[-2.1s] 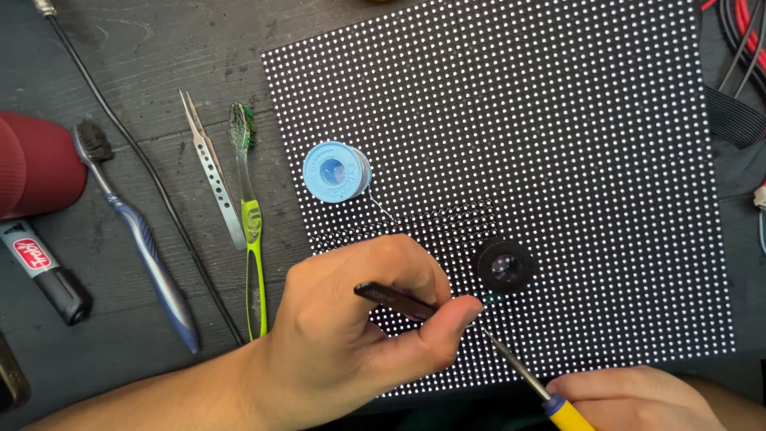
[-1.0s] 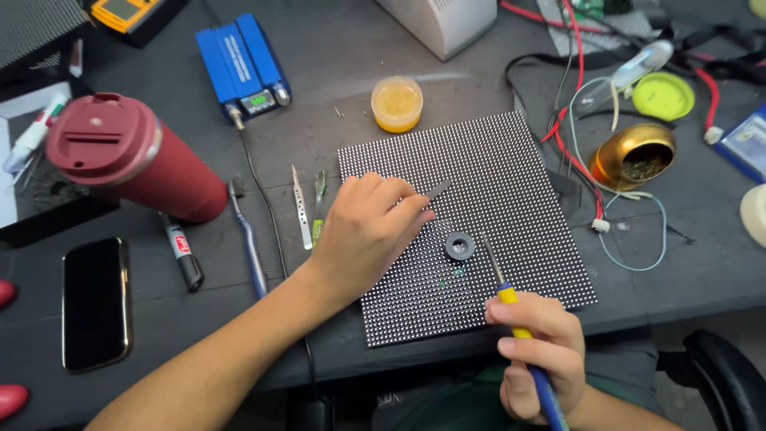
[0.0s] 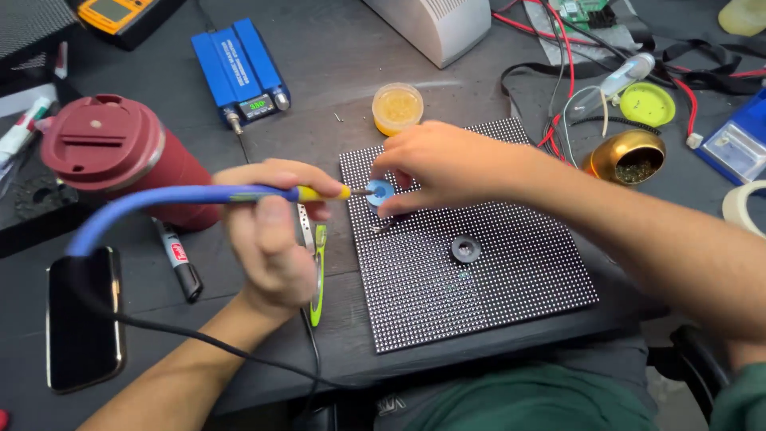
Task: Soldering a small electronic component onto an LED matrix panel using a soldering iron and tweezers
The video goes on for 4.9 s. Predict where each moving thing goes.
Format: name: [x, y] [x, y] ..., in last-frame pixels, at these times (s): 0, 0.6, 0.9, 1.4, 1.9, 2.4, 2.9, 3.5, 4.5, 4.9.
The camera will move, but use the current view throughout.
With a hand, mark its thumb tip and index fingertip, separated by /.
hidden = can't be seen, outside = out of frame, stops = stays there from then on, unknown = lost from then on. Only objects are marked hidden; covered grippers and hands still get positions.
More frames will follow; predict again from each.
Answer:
blue and yellow soldering iron: [257, 194] [336, 196] [348, 203] [342, 201] [337, 204] [332, 208] [326, 210] [329, 211] [387, 247] [393, 282]
light blue solder wire spool: [379, 193] [561, 238] [537, 332] [514, 311] [499, 311] [501, 312] [492, 306] [491, 311] [491, 321] [488, 320]
left hand: [277, 196]/[283, 180] [361, 206]/[355, 199] [373, 209]/[376, 203] [365, 210]/[371, 208] [364, 215]/[370, 212] [362, 217]/[365, 212] [360, 219]/[362, 211] [362, 219]/[362, 211] [379, 257]/[379, 251] [378, 273]/[411, 286]
right hand: [381, 222]/[383, 191] [539, 244]/[547, 203] [508, 323]/[512, 291] [478, 303]/[490, 270] [459, 295]/[474, 275] [456, 290]/[469, 279] [452, 284]/[467, 270] [450, 286]/[467, 280] [452, 290]/[468, 288] [453, 286]/[469, 287]

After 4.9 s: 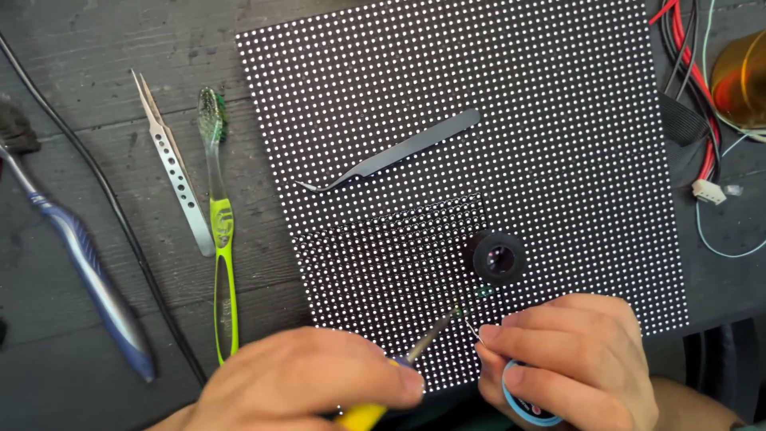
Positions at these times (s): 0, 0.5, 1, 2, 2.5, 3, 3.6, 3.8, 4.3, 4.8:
blue and yellow soldering iron: [369, 411] [391, 415] stops
left hand: [332, 426]/[405, 385] outside/[424, 393] [375, 429]/[424, 393] [381, 424]/[426, 391] outside/[427, 394] [386, 428]/[426, 391] [389, 425]/[428, 393] [386, 428]/[426, 395] [388, 426]/[429, 392] [391, 423]/[426, 390]

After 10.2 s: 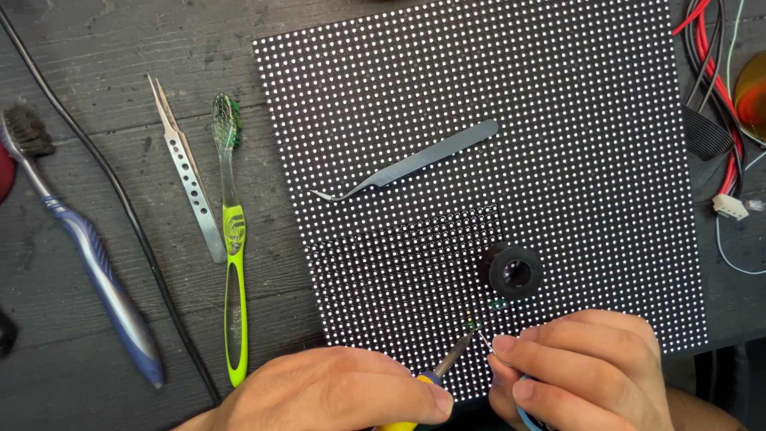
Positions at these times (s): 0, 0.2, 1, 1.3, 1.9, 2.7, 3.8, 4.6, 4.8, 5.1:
blue and yellow soldering iron: [403, 425] [402, 425] [401, 422] [401, 424] [402, 425] [400, 424] outside [493, 376] outside hidden
light blue solder wire spool: [533, 418] [532, 418] [533, 417] [532, 417] [534, 418] [533, 417] [542, 405] outside outside outside
left hand: outside/[439, 405] outside/[441, 404] outside/[436, 401] outside/[436, 402] outside/[437, 403] outside/[431, 403] outside/[431, 404] outside/[509, 389] outside unknown
right hand: [493, 363]/[522, 388] [492, 362]/[520, 386] [492, 360]/[520, 384] [493, 362]/[521, 386] [492, 358]/[522, 388] [492, 360]/[523, 386] [498, 388]/[530, 402] outside outside outside

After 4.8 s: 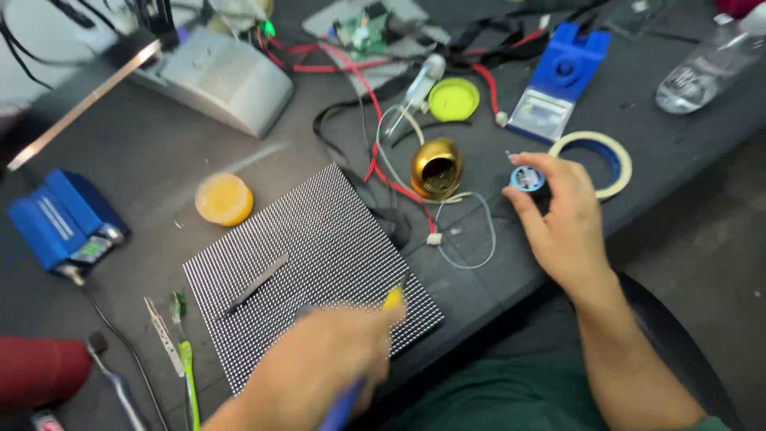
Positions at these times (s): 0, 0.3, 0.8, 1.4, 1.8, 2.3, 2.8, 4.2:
blue and yellow soldering iron: [365, 353] [418, 194] [419, 186] [469, 403] [456, 416] [374, 404] [372, 379] [371, 375]
black curved tweezers: [259, 283] [259, 283] [259, 283] [259, 283] [259, 283] [257, 276] [243, 303] [280, 329]
left hand: [367, 346]/[402, 326] [443, 196]/[450, 177] [451, 194]/[459, 178] [490, 399]/[472, 388] [281, 409]/[299, 398] [215, 324]/[214, 299] [191, 337]/[222, 332] [245, 344]/[257, 329]
right hand: [508, 190]/[518, 160] [522, 191]/[531, 159] [526, 197]/[531, 169] [492, 329]/[525, 277] [438, 416]/[436, 384] [363, 410]/[347, 375] [376, 399]/[364, 368] [375, 403]/[367, 389]

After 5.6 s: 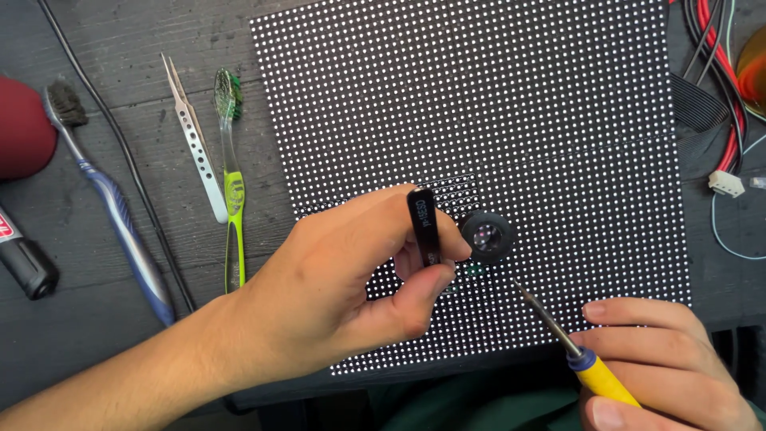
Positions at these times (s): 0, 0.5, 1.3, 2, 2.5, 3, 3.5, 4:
right hand: [589, 399]/[589, 401] [594, 402]/[592, 396] [592, 407]/[587, 386] [595, 405]/[588, 388] [593, 407]/[586, 371] stops

